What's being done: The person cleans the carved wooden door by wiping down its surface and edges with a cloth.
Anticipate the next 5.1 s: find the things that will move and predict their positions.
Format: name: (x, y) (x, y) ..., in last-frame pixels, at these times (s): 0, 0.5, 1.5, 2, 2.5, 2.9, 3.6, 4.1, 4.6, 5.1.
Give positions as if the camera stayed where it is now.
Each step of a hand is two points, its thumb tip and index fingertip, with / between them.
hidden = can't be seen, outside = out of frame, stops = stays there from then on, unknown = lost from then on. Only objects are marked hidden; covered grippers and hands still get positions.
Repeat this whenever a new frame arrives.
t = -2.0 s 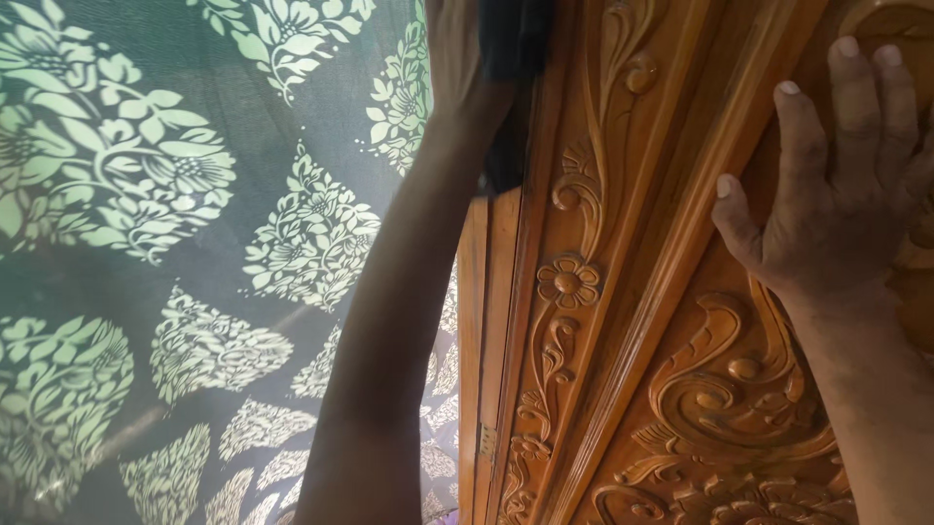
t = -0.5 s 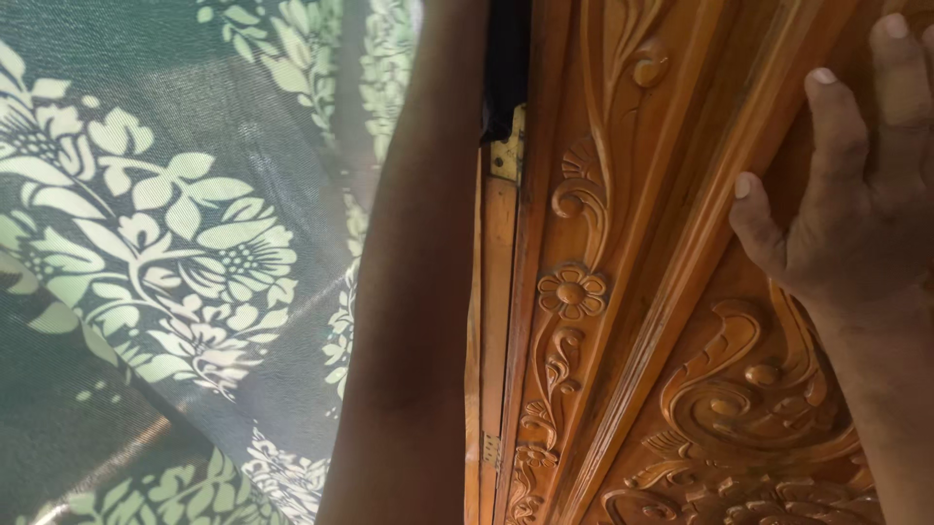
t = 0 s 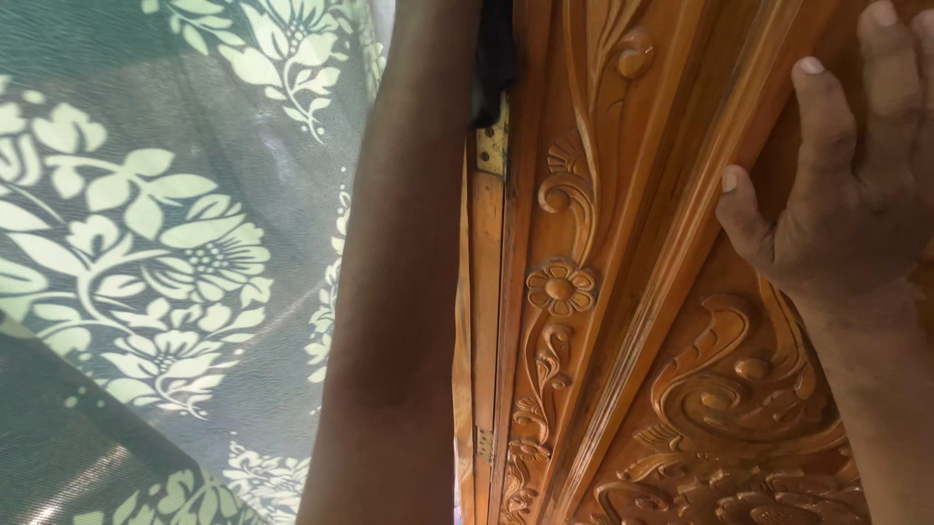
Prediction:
dark navy cloth: hidden (479, 108) (480, 196) (485, 56) (496, 162) (512, 307) (504, 237) (495, 156) (705, 158) (644, 370)
right hand: (735, 170)/(806, 68) (761, 160)/(830, 55) (782, 167)/(853, 60) (767, 179)/(852, 75) (780, 180)/(847, 78) (807, 165)/(880, 64) (811, 168)/(901, 48) (811, 173)/(890, 52) (831, 173)/(878, 40) (796, 173)/(857, 44)

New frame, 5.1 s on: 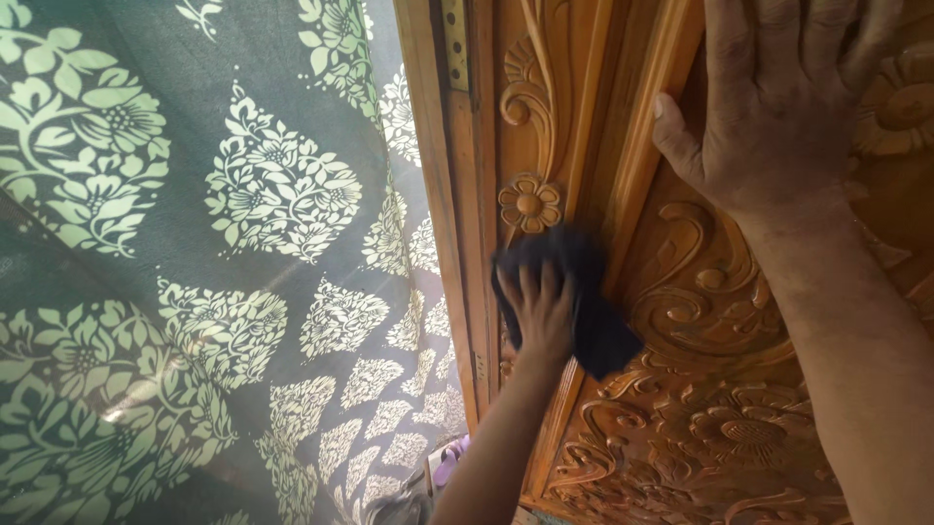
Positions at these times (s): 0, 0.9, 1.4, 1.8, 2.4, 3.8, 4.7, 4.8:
dark navy cloth: (566, 292) (574, 360) (519, 280) (541, 352) (538, 306) (526, 266) (510, 210) (511, 214)
left hand: (581, 298)/(575, 263) (565, 359)/(565, 341) (530, 297)/(514, 254) (545, 372)/(546, 350) (531, 304)/(533, 288) (498, 247)/(494, 221) (480, 195)/(480, 161) (480, 201)/(481, 170)
right hand: (655, 93)/outside (657, 105)/outside (685, 113)/(727, 17) (664, 102)/outside (674, 105)/outside (671, 111)/(715, 12) (684, 97)/(721, 1) (684, 97)/outside

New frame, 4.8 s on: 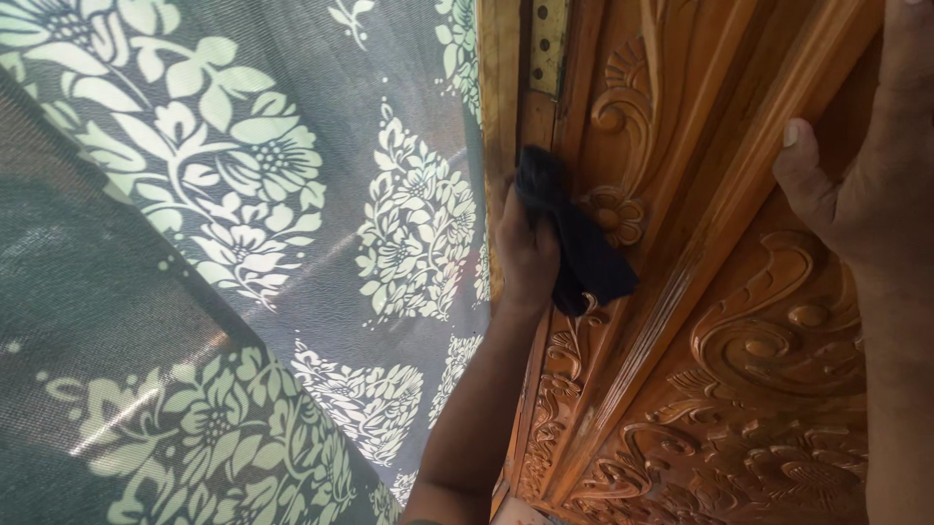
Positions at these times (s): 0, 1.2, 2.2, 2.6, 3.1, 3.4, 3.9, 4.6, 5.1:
dark navy cloth: (571, 236) (503, 235) (537, 227) (532, 310) (532, 425) (592, 421) (670, 521) (784, 411) (783, 429)
left hand: (536, 222)/(539, 190) (500, 218)/(472, 188) (554, 226)/(533, 178) (561, 300)/(530, 267) (527, 423)/(523, 401) (585, 432)/(585, 396) (667, 512)/(705, 466) (597, 338)/(593, 304) (596, 341)/(593, 307)
right hand: (798, 121)/(885, 14) (775, 140)/(793, 80) (791, 134)/(868, 42) unknown

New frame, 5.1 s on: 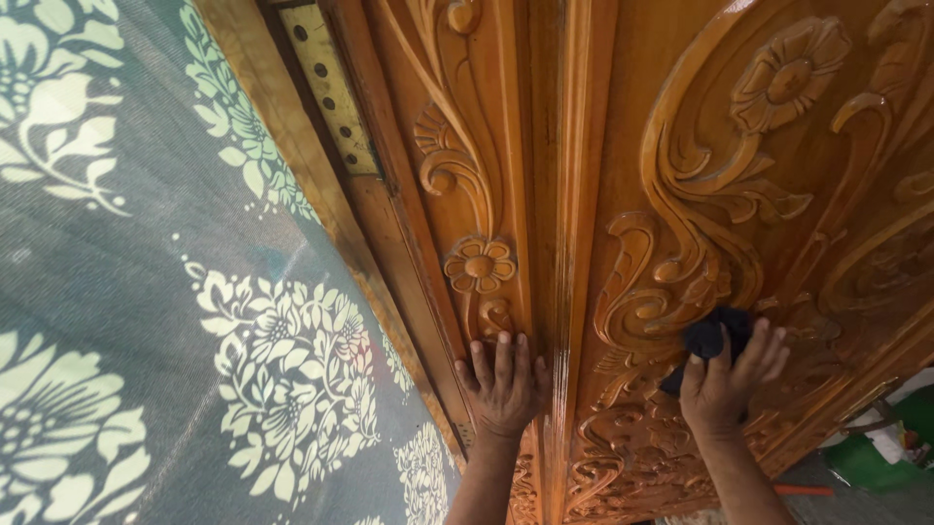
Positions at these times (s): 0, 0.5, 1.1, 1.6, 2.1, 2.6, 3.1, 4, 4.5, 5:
dark navy cloth: (712, 350) (617, 351) (709, 343) (735, 297) (730, 252) (750, 328) (660, 395) (591, 359) (653, 409) (709, 380)
left hand: (536, 359)/(518, 332) (534, 361)/(515, 336) (532, 363)/(515, 338) (534, 363)/(513, 340) (537, 361)/(515, 340) (535, 361)/(512, 340) (536, 361)/(511, 341) (534, 365)/(515, 344) (532, 367)/(510, 346) (529, 369)/(506, 348)
right hand: (696, 356)/(711, 330) (605, 357)/(614, 343) (709, 341)/(719, 329) (706, 291)/(703, 267) (707, 260)/(703, 229) (742, 333)/(750, 317) (656, 403)/(657, 392) (565, 386)/(587, 356) (636, 409)/(659, 384) (702, 374)/(717, 348)

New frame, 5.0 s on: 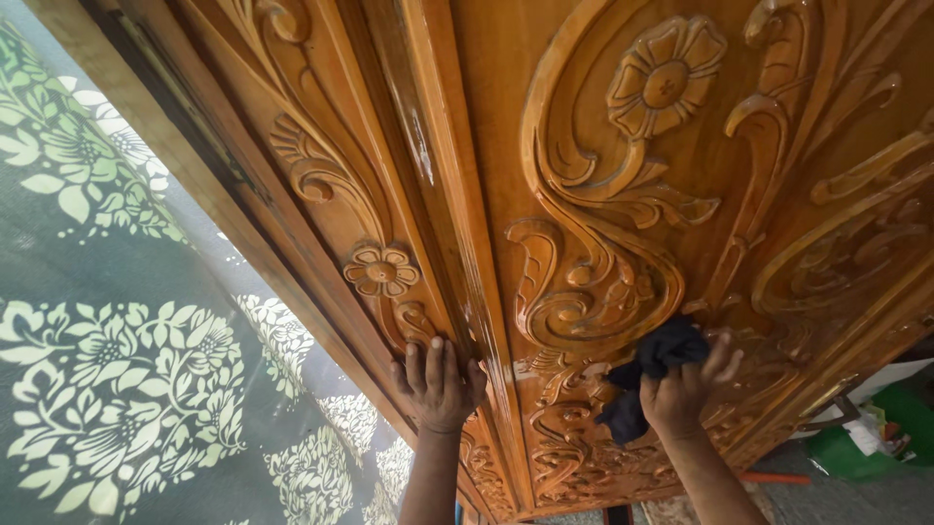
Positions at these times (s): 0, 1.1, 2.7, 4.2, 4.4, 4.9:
dark navy cloth: (654, 367) (703, 147) (840, 95) (873, 101) (836, 151) (691, 343)
left hand: (470, 359)/(446, 339) (465, 360)/(440, 340) (461, 361)/(434, 342) (540, 340)/(517, 314) (539, 341)/(515, 315) (658, 390)/(620, 355)
right hand: (646, 362)/(664, 336) (689, 144)/(719, 59) outside (888, 83)/(902, 25) (819, 141)/(822, 102) (686, 356)/(676, 315)

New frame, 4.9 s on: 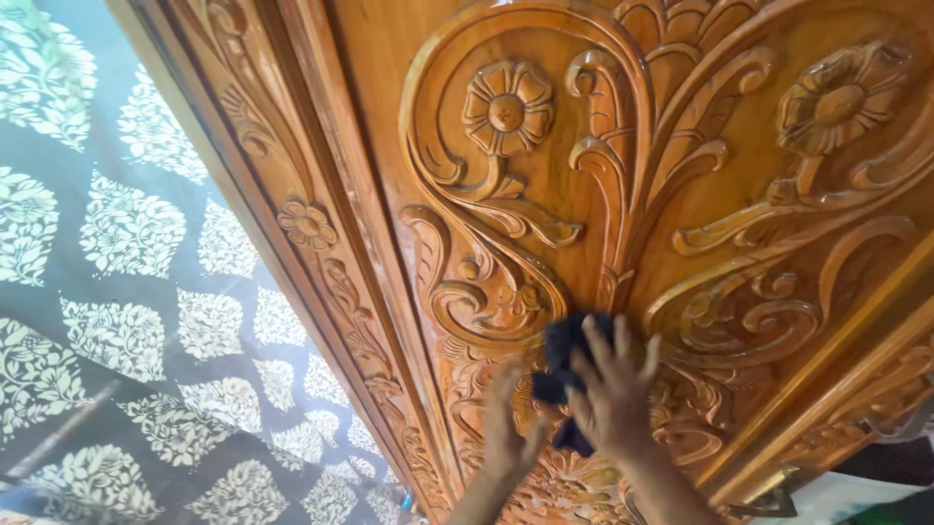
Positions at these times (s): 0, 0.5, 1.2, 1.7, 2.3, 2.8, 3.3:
dark navy cloth: (575, 372) (578, 420) (599, 428) (432, 276) (333, 116) (329, 100) (325, 81)
left hand: (542, 410)/(513, 366) (600, 457)/(573, 407) (503, 385)/(518, 384) (489, 273)/(439, 231) (368, 51)/outside unknown
right hand: (568, 383)/(569, 342) (636, 410)/(611, 396) (697, 433)/(692, 382) (639, 403)/(642, 367) (635, 149)/(646, 71) (578, 100)/(617, 9) (603, 100)/(630, 16)

